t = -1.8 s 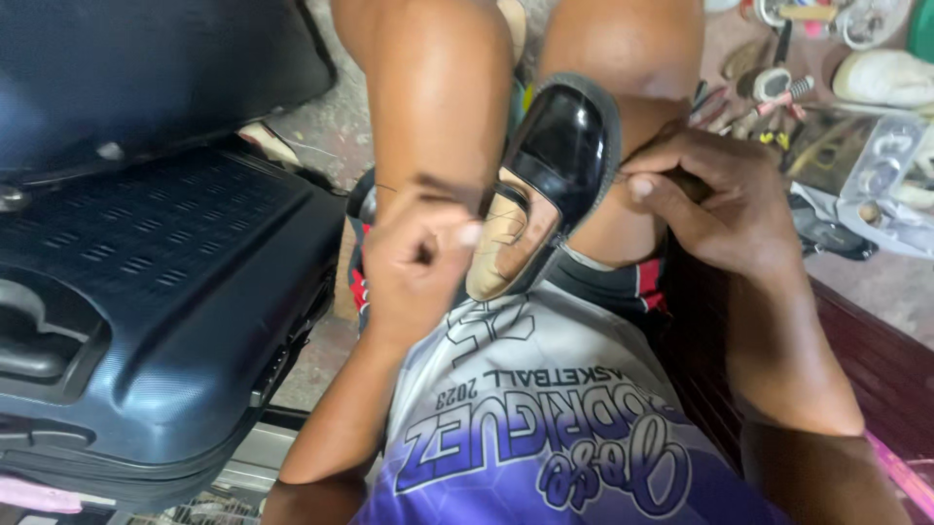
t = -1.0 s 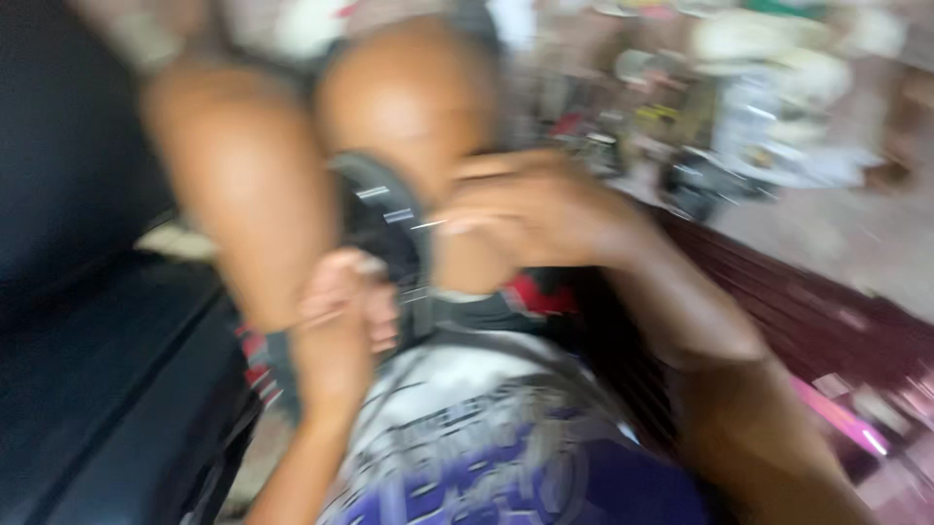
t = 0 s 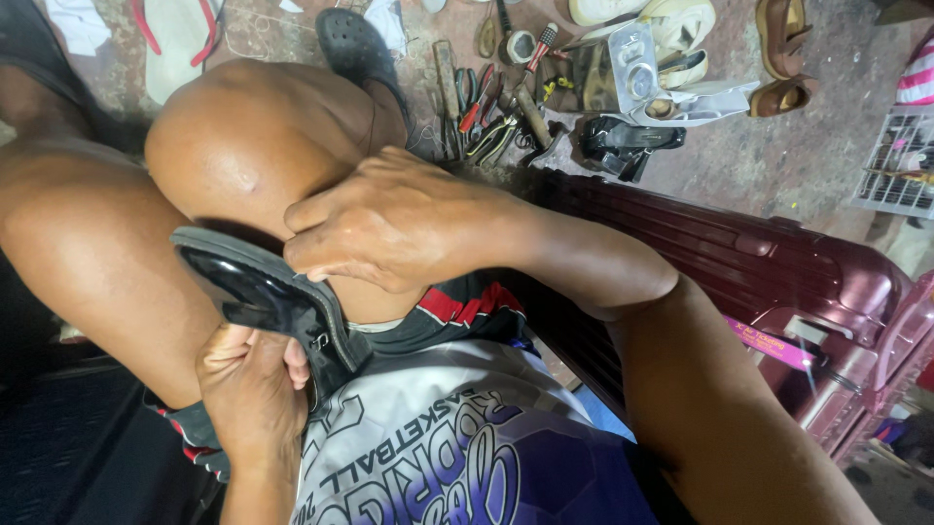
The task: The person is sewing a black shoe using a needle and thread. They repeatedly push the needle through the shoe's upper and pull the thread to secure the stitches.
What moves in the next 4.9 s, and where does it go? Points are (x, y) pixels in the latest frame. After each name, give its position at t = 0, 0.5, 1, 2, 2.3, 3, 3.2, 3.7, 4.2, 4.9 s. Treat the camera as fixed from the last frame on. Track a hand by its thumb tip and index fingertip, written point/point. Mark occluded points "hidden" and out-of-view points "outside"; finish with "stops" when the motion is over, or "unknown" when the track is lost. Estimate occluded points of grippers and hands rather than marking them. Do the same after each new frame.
black patent strap shoe: (280, 303) (302, 288) (297, 289) (268, 294) (229, 292) (233, 293) (237, 298) (262, 320) (266, 307) (272, 299)
wooden-handled sewing awl: (304, 274) (334, 257) (430, 174) (405, 257) (448, 250) (410, 249) (399, 248) (370, 247) (355, 251) (354, 246)
black sewing thread: (371, 124) (369, 181) (368, 225) (349, 278) (363, 290) (371, 281) (349, 228) (313, 263) (326, 261) (328, 245)
left hand: (284, 323)/(286, 331) (306, 318)/(314, 332) (304, 323)/(312, 308) (305, 305)/(260, 254) (335, 301)/(283, 247) (358, 300)/(245, 223) (357, 296)/(230, 214) (204, 373)/(192, 349) (250, 357)/(211, 347) (291, 355)/(289, 351)
right hand: (327, 277)/(319, 266) (351, 273)/(334, 238) (389, 207)/(444, 177) (370, 278)/(377, 262) (406, 282)/(413, 274) (575, 25)/(574, 16) (462, 187)/(449, 182) (354, 271)/(331, 215) (313, 299)/(294, 222) (310, 291)/(297, 225)

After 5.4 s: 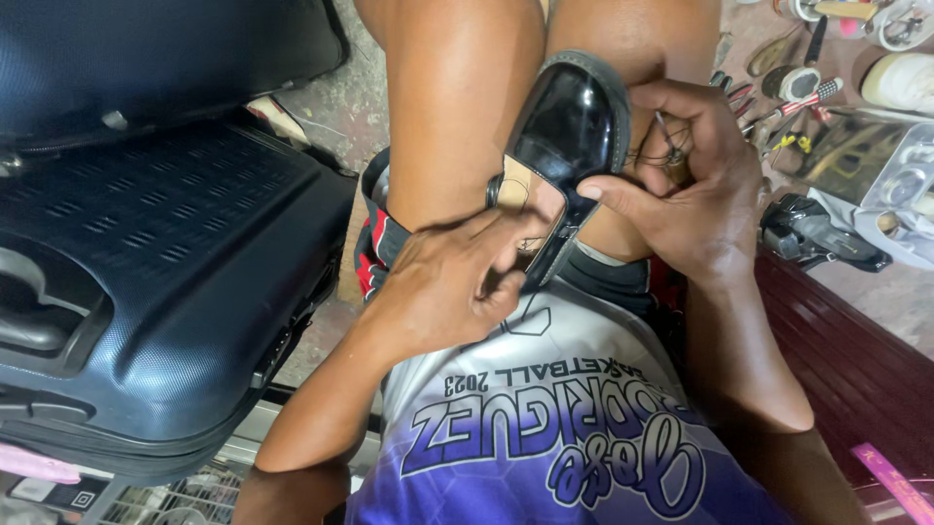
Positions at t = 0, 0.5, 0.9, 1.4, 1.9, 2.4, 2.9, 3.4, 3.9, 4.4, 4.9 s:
wooden-handled sewing awl: (674, 157) (675, 151) (675, 154) (670, 162) (653, 166) (690, 202) (661, 149) (752, 173) (642, 162) (809, 175) (714, 181)
black sewing thread: (657, 149) (512, 190) (525, 180) (655, 141) (430, 194) (436, 121) (448, 122) (473, 121) (481, 130) (682, 108) (691, 104)
left hand: (511, 276)/(536, 234) (482, 241)/(489, 221) (526, 217)/(522, 215) (513, 186)/(501, 155) (351, 189)/(319, 186) (532, 196)/(504, 181) (511, 173)/(504, 191) (514, 185)/(511, 183) (557, 205)/(532, 212) (571, 210)/(578, 192) (578, 195)/(586, 187)
right hand: (579, 178)/(638, 111) (585, 177)/(641, 107) (596, 182)/(644, 105) (593, 183)/(637, 102) (579, 179)/(626, 106) (636, 236)/(693, 109) (570, 176)/(647, 71) (706, 154)/(720, 161) (605, 135)/(621, 166) (782, 131)/(765, 125) (672, 162)/(657, 134)

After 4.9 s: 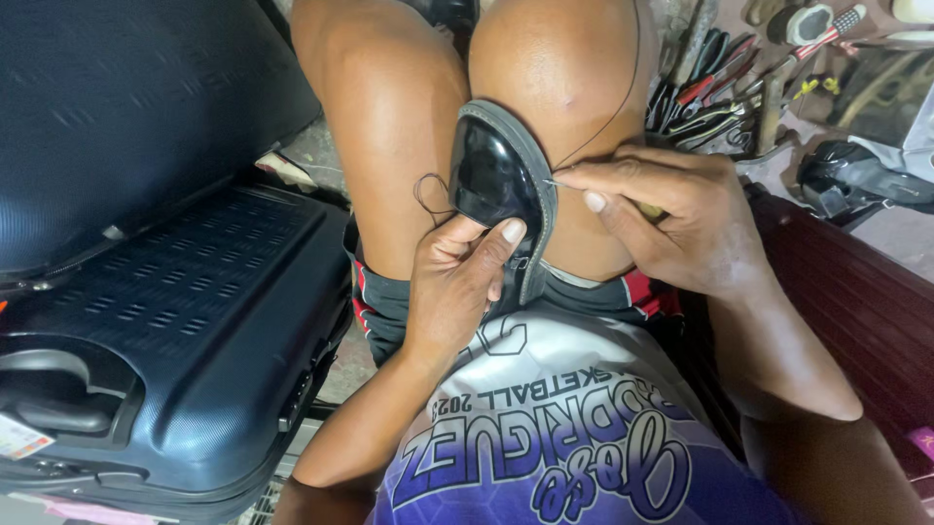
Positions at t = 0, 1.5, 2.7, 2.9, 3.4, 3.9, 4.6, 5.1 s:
black patent strap shoe: (501, 197) (498, 202) (526, 192) (519, 206) (518, 198) (516, 204) (521, 198) (513, 191)
wooden-handled sewing awl: (630, 201) (614, 171) (664, 171) (661, 177) (643, 195) (582, 217) (581, 215) (580, 191)
black sewing thread: (606, 124) (414, 210) (262, 259) (300, 244) (404, 205) (608, 120) (607, 115) (604, 103)
left hand: (514, 229)/(525, 216) (335, 266)/(350, 265) (427, 243)/(384, 171) (458, 237)/(438, 219) (459, 227)/(481, 233) (510, 214)/(521, 228) (518, 223)/(524, 230) (509, 216)/(517, 224)
right hand: (589, 188)/(566, 166) (575, 171)/(578, 170) (613, 173)/(621, 171) (617, 183)/(620, 173) (600, 197)/(598, 188) (586, 225)/(583, 214) (591, 224)/(581, 211) (585, 210)/(601, 205)

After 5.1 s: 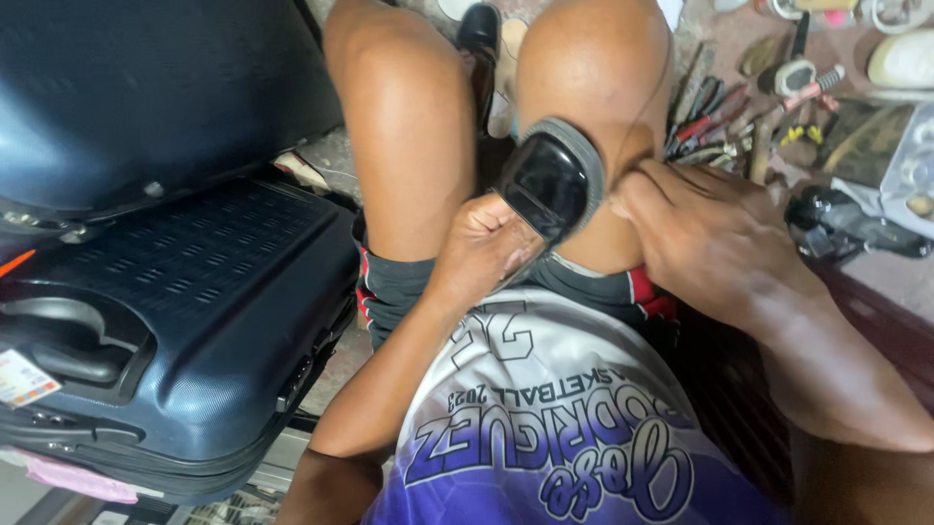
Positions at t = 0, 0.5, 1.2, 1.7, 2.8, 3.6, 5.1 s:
black patent strap shoe: (546, 193) (553, 191) (552, 173) (565, 167) (557, 169) (559, 173) (536, 194)
wooden-handled sewing awl: (616, 194) (640, 194) hidden hidden (699, 238) hidden (638, 192)
black sewing thread: (642, 117) (642, 147) (620, 193) (658, 135) (626, 236) (621, 256) (616, 189)
left hand: (539, 215)/(546, 224) (537, 225)/(550, 220) (587, 259)/(582, 222) (592, 224)/(590, 176) (624, 244)/(662, 150) (636, 253)/(653, 147) (502, 236)/(490, 205)
right hand: (619, 212)/(635, 208) (610, 210)/(682, 207) (640, 231)/(719, 223) (611, 219)/(642, 166) (641, 234)/(653, 230) outside (572, 221)/(611, 138)

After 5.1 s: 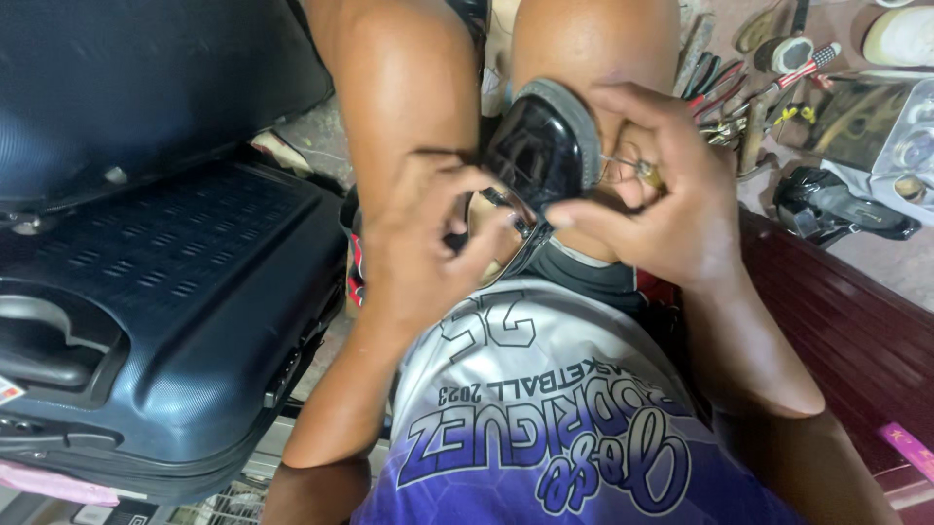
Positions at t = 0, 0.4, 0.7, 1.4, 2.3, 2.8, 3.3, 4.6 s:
black patent strap shoe: (534, 175) (523, 176) (518, 175) (518, 172) (516, 177) (511, 170) (526, 169) (525, 163)
wooden-handled sewing awl: (642, 171) (626, 168) (612, 170) (613, 158) (593, 156) (602, 174) (712, 131) (594, 138)
black sewing thread: (619, 168) (606, 159) (595, 165) (414, 196) (421, 172) (415, 155) (434, 163) (410, 196)
left hand: (499, 221)/(486, 188) (456, 216)/(449, 233) (464, 204)/(401, 250) (380, 196)/(364, 157) (429, 207)/(419, 239) (492, 199)/(467, 199) (486, 218)/(479, 197) (528, 238)/(516, 207)
right hand: (572, 203)/(613, 113) (542, 192)/(584, 109) (528, 187)/(572, 104) (543, 194)/(596, 93) (530, 203)/(569, 91) (565, 177)/(574, 177) (789, 72)/(697, 99) (622, 139)/(605, 130)

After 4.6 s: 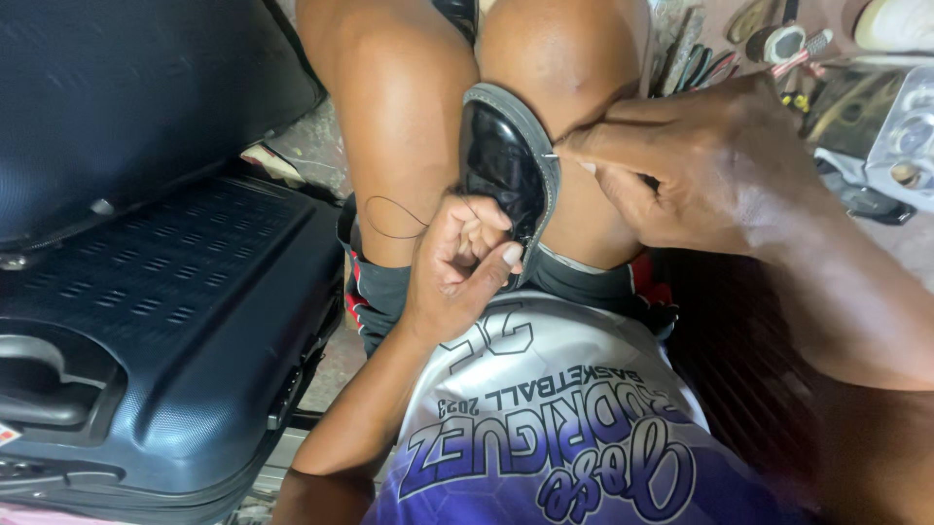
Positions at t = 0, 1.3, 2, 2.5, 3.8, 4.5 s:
black patent strap shoe: (506, 178) (519, 194) (520, 196) (524, 194) (538, 193) (516, 196)
wooden-handled sewing awl: (569, 156) (651, 183) (652, 201) (598, 202) (609, 200) (736, 194)
black sewing thread: (394, 216) (382, 232) (355, 205) (426, 212) (435, 208) (609, 177)
left hand: (514, 252)/(500, 222) (278, 244)/(242, 224) (440, 218)/(464, 226) (513, 215)/(529, 212) (520, 223)/(527, 237) (481, 250)/(470, 222)
right hand: (597, 156)/(579, 149) (599, 179)/(607, 175) (602, 202)/(606, 183) (602, 210)/(608, 198) (593, 217)/(649, 204) (672, 195)/(751, 204)

